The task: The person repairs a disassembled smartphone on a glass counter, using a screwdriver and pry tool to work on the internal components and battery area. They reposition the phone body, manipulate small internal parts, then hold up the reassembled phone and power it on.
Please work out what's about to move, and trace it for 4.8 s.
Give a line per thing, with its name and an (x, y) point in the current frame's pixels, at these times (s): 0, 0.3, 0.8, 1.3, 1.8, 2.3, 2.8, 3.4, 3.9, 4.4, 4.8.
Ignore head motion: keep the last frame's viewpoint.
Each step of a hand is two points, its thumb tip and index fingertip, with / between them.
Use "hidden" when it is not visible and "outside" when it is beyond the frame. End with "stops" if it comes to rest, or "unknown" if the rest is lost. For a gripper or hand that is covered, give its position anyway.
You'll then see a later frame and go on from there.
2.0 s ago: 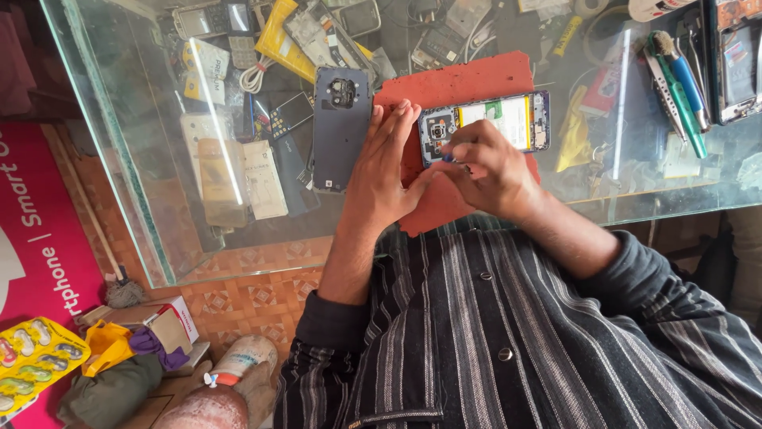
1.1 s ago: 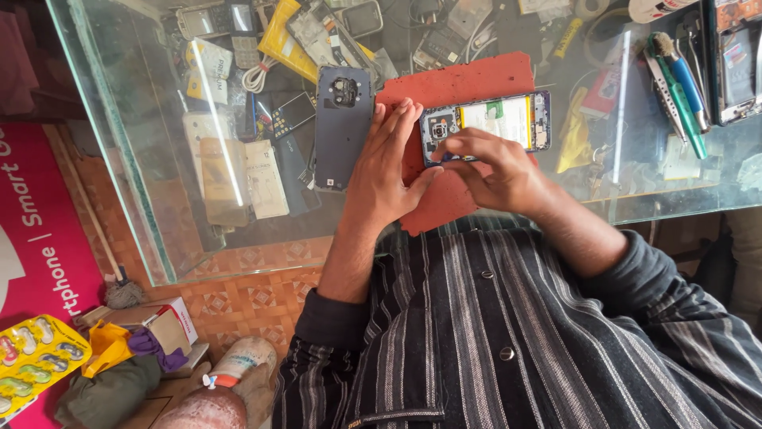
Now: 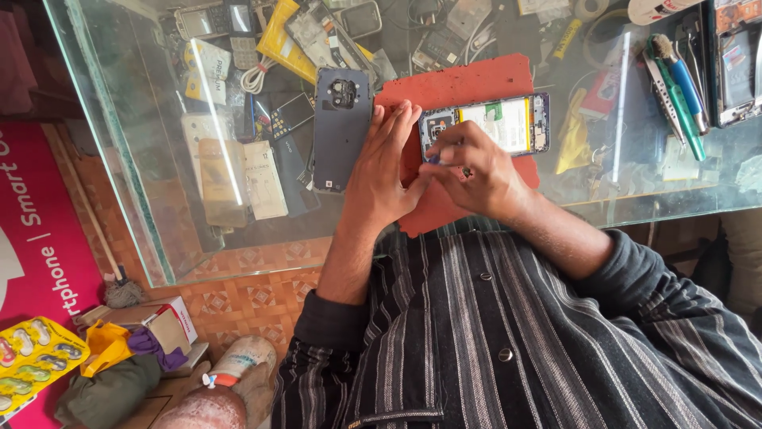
blue precision screwdriver: (436, 157) (429, 165) (438, 159) (430, 169) (435, 163) (443, 205) (433, 216) (458, 95) (437, 112) (436, 95) (436, 103)
right hand: (430, 170)/(442, 154) (432, 182)/(430, 173) (423, 171)/(428, 149) (436, 174)/(433, 160) (430, 170)/(430, 147) (447, 183)/(418, 169) (450, 193)/(430, 181) (452, 113)/(484, 77) (431, 125)/(438, 114) (429, 111)/(431, 86) (438, 110)/(437, 86)

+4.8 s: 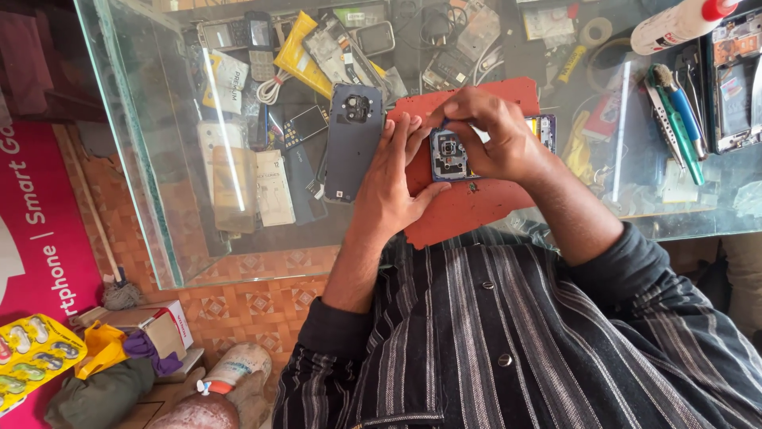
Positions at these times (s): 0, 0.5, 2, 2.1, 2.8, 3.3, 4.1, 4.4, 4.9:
blue precision screwdriver: (445, 120) (453, 108) (459, 128) (458, 128) (436, 144) (440, 138) hidden hidden hidden
right hand: (446, 127)/(447, 104) (447, 122)/(454, 90) (454, 147)/(479, 105) (453, 147)/(477, 108) (438, 153)/(442, 142) (436, 157)/(446, 134) (442, 148)/(442, 127) (441, 152)/(444, 131) (445, 152)/(443, 125)

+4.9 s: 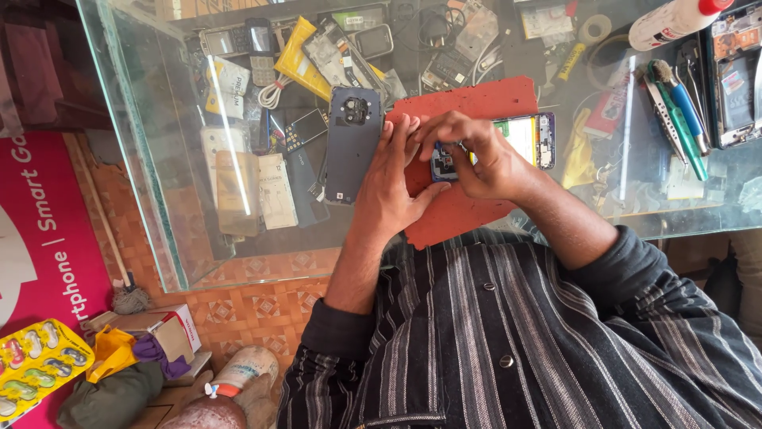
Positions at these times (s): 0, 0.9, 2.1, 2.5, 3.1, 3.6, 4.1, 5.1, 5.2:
opened smartphone body: (497, 144) (488, 148) (488, 148) (489, 147) (472, 152) (472, 154) (472, 153) (494, 190) (494, 190)
blue precision screwdriver: hidden (552, 117) (568, 136) (565, 141) (547, 136) (543, 140) (543, 139) (548, 214) (548, 214)
left hand: (445, 185)/(411, 120) (429, 150)/(426, 149) (374, 167)/(367, 136) (448, 190)/(448, 132) (422, 139)/(409, 111) (470, 177)/(431, 107) (464, 174)/(425, 110) (416, 154)/(413, 144) (416, 147)/(414, 146)
right hand: (445, 152)/(442, 125) (535, 131)/(596, 90) (543, 190)/(555, 116) (545, 181)/(543, 125) (529, 141)/(536, 126) (523, 142)/(531, 131) (523, 143)/(530, 130) (563, 212)/(549, 201) (563, 212)/(547, 202)

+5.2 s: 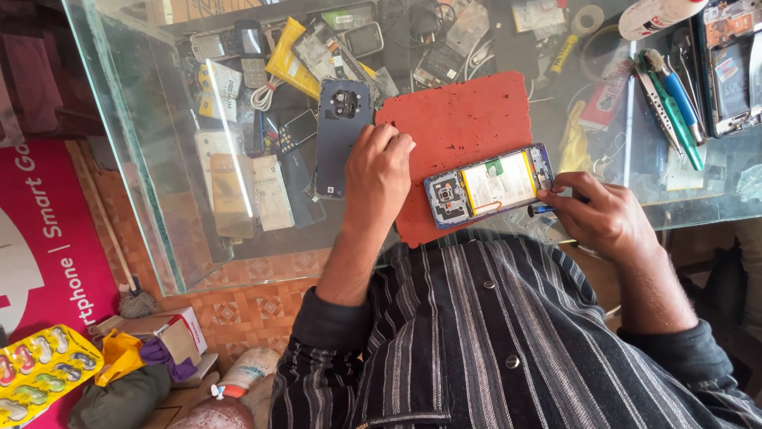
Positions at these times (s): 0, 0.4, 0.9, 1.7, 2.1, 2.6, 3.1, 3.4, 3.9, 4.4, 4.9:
opened smartphone body: (489, 186) (489, 184) (487, 182) (485, 184) (486, 182) (486, 182) (488, 183) (488, 183) (488, 185) (476, 163) (469, 151)
blue precision screwdriver: (544, 209) (543, 209) (542, 205) (541, 204) (544, 204) (543, 203) (545, 203) (548, 202) (547, 187) (532, 165) (553, 142)
left hand: (409, 145)/(407, 144) (422, 168)/(426, 167) (436, 148)/(433, 149) (413, 146)/(410, 140) (334, 152)/(334, 149) (432, 157)/(426, 160) (421, 150)/(420, 151) (352, 154)/(349, 151) (435, 230)/(413, 163) (432, 206)/(407, 141) (424, 196)/(404, 149)
right hand: (560, 206)/(543, 196) (558, 205)/(541, 195) (557, 203)/(539, 192) (555, 204)/(538, 191) (559, 201)/(540, 191) (558, 202)/(540, 191) (559, 201)/(542, 189) (562, 199)/(543, 188) (524, 208)/(533, 155) (502, 194)/(519, 125) (545, 154)/(542, 146)

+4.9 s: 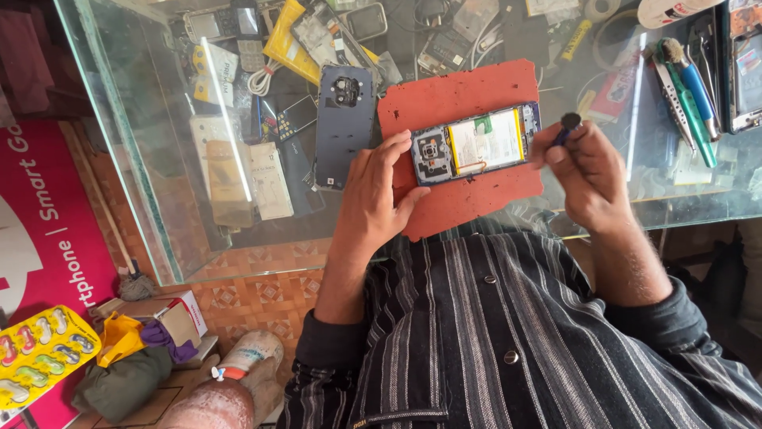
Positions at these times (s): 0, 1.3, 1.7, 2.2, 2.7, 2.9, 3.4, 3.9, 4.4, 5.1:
blue precision screwdriver: (562, 135) (572, 130) (502, 143) (492, 139) (470, 141) (481, 133) (488, 141) (451, 150) (439, 160) (487, 132)
left hand: (427, 188)/(407, 140) (429, 169)/(428, 174) (433, 174)/(430, 171) (419, 170)/(411, 168) (393, 165)/(394, 155) (387, 162)/(387, 152) (410, 137)/(408, 137) (371, 141)/(366, 143) (414, 187)/(393, 125) (425, 163)/(421, 165)
right hand: (552, 147)/(550, 139) (556, 136)/(569, 124) (490, 154)/(515, 105) (482, 152)/(523, 95) (463, 158)/(496, 123) (471, 152)/(506, 117) (475, 155)/(515, 126) (445, 162)/(468, 145) (441, 169)/(450, 149) (480, 141)/(513, 118)

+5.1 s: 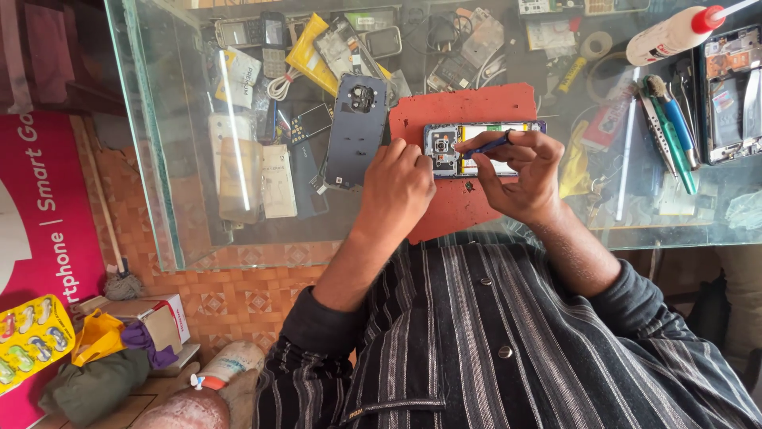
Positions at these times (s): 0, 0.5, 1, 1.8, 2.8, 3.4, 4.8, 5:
blue precision screwdriver: (486, 147) (506, 140) (504, 139) (503, 139) (500, 142) (497, 146) stops
left hand: (426, 174)/(422, 175) (419, 177)/(415, 170) (422, 175)/(418, 172) (425, 179)/(419, 171) (353, 148)/(349, 134) (423, 126)/(420, 125) (418, 131)/(420, 134) (416, 127)/(418, 130)
right hand: (479, 156)/(511, 134) (496, 152)/(535, 131) (495, 152)/(536, 127) (494, 152)/(532, 124) (491, 154)/(530, 127) (490, 157)/(528, 126) (489, 153)/(526, 117) (487, 152)/(525, 117)

